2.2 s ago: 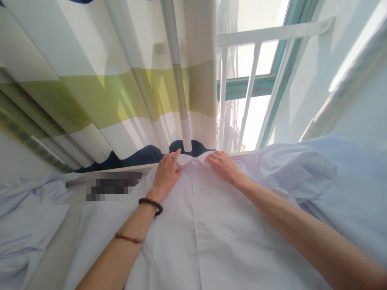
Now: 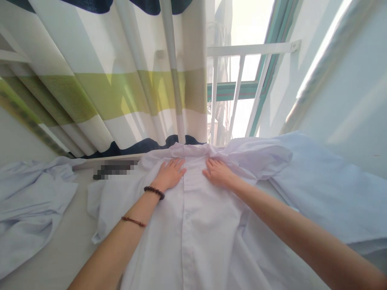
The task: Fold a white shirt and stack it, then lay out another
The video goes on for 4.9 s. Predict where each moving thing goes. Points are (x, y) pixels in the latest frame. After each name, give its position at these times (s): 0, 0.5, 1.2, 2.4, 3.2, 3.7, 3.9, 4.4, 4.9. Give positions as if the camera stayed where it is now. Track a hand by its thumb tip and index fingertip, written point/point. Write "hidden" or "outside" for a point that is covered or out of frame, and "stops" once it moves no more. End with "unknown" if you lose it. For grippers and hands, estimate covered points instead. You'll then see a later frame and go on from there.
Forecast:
white long-sleeved button-up shirt: (190, 222) (188, 215) (192, 195) (191, 205) (193, 205) (198, 205) (198, 205) (194, 207) (198, 208)
left hand: (186, 169)/(183, 160) (174, 166)/(169, 157) (162, 145)/(161, 146) (181, 167)/(175, 159) (187, 172)/(187, 164) (205, 176)/(207, 168) (205, 176)/(207, 168) (184, 200)/(187, 186) (179, 196)/(182, 182)
right hand: (203, 170)/(206, 160) (205, 163)/(207, 158) (215, 135)/(214, 137) (202, 170)/(204, 161) (246, 200)/(246, 190) (288, 218)/(278, 210) (294, 230)/(290, 221) (264, 218)/(270, 223) (258, 198)/(258, 200)

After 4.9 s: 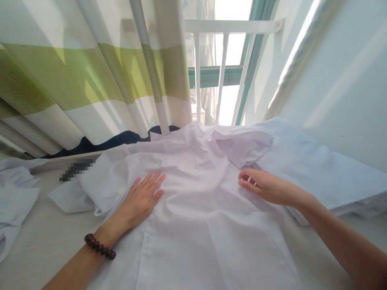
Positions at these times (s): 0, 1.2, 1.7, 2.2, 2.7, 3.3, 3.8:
white long-sleeved button-up shirt: (181, 201) (172, 188) (171, 174) (172, 178) (172, 176) (175, 183) (176, 177)
left hand: (161, 192)/(165, 176) (145, 151)/(145, 143) (135, 131)/(137, 132) (151, 146)/(153, 144) (155, 140)/(154, 134) (138, 227)/(142, 213) (116, 232)/(124, 227)
right hand: (240, 185)/(240, 187) (205, 144)/(203, 139) (205, 120)/(205, 122) (196, 139)/(196, 142) (186, 138)/(187, 129) (209, 181)/(205, 176) (227, 214)/(227, 221)

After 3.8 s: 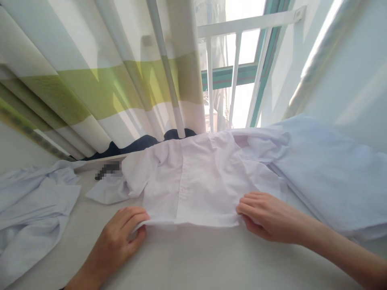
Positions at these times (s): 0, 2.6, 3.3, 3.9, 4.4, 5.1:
white long-sleeved button-up shirt: (193, 177) (197, 191) (197, 194) (195, 196) (193, 200) (190, 203)
left hand: (142, 225)/(148, 221) (110, 226)/(117, 221) outside/(194, 283) unknown
right hand: (246, 218)/(247, 224) (293, 162)/(288, 163) (310, 226)/(284, 202) (247, 231)/(259, 236) (230, 215)/(231, 213) (211, 234)/(228, 228)

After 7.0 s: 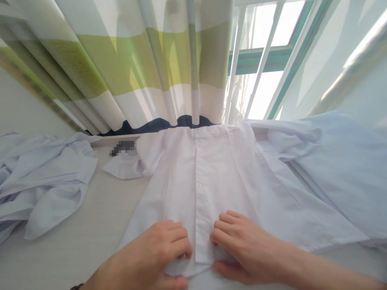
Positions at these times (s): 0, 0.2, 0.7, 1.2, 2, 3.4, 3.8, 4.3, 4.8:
left hand: (183, 274)/(183, 265) (179, 270)/(186, 283) (195, 232)/(196, 237) (201, 232)/(205, 200) (208, 194)/(204, 174) (205, 151)/(201, 142) (208, 163)/(197, 148) (203, 152)/(197, 143) (205, 160)/(199, 149)
right hand: (217, 263)/(219, 254) (220, 264)/(227, 270) (213, 266)/(221, 252) (219, 286)/(230, 278) (222, 257)/(213, 209) (211, 152)/(216, 141) (216, 165)/(219, 151) (209, 151)/(214, 141) unknown

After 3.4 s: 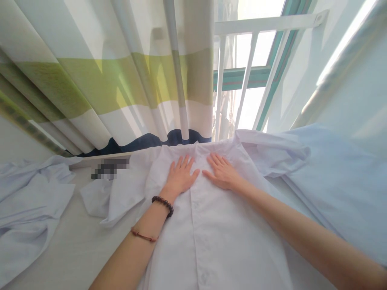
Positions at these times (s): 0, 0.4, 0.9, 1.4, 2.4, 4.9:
left hand: (198, 169)/(193, 158) (201, 182)/(189, 166) (196, 170)/(189, 159) (198, 179)/(192, 166) (196, 173)/(193, 162) unknown
right hand: (204, 170)/(208, 157) (209, 186)/(212, 167) (201, 169)/(206, 158) unknown

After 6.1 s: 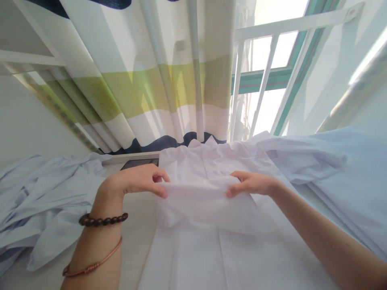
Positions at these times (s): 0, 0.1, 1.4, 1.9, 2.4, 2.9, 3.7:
left hand: (167, 195)/(167, 191) (162, 196)/(163, 195) (116, 157)/(121, 155) (146, 182)/(131, 167) (155, 179)/(134, 162) (159, 183)/(149, 185) unknown
right hand: (225, 197)/(222, 197) (248, 200)/(241, 200) (212, 211)/(203, 186) (234, 221)/(221, 205) (236, 225)/(242, 215) (226, 218)/(224, 204) (219, 205)/(214, 198)

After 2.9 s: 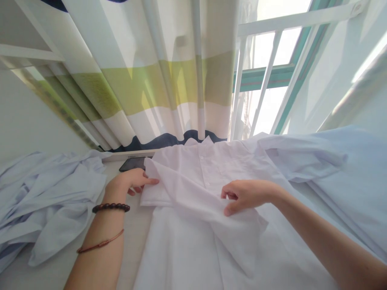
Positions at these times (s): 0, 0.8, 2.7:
right hand: (226, 215)/(224, 201) (219, 202)/(214, 195) (254, 197)/(248, 182)

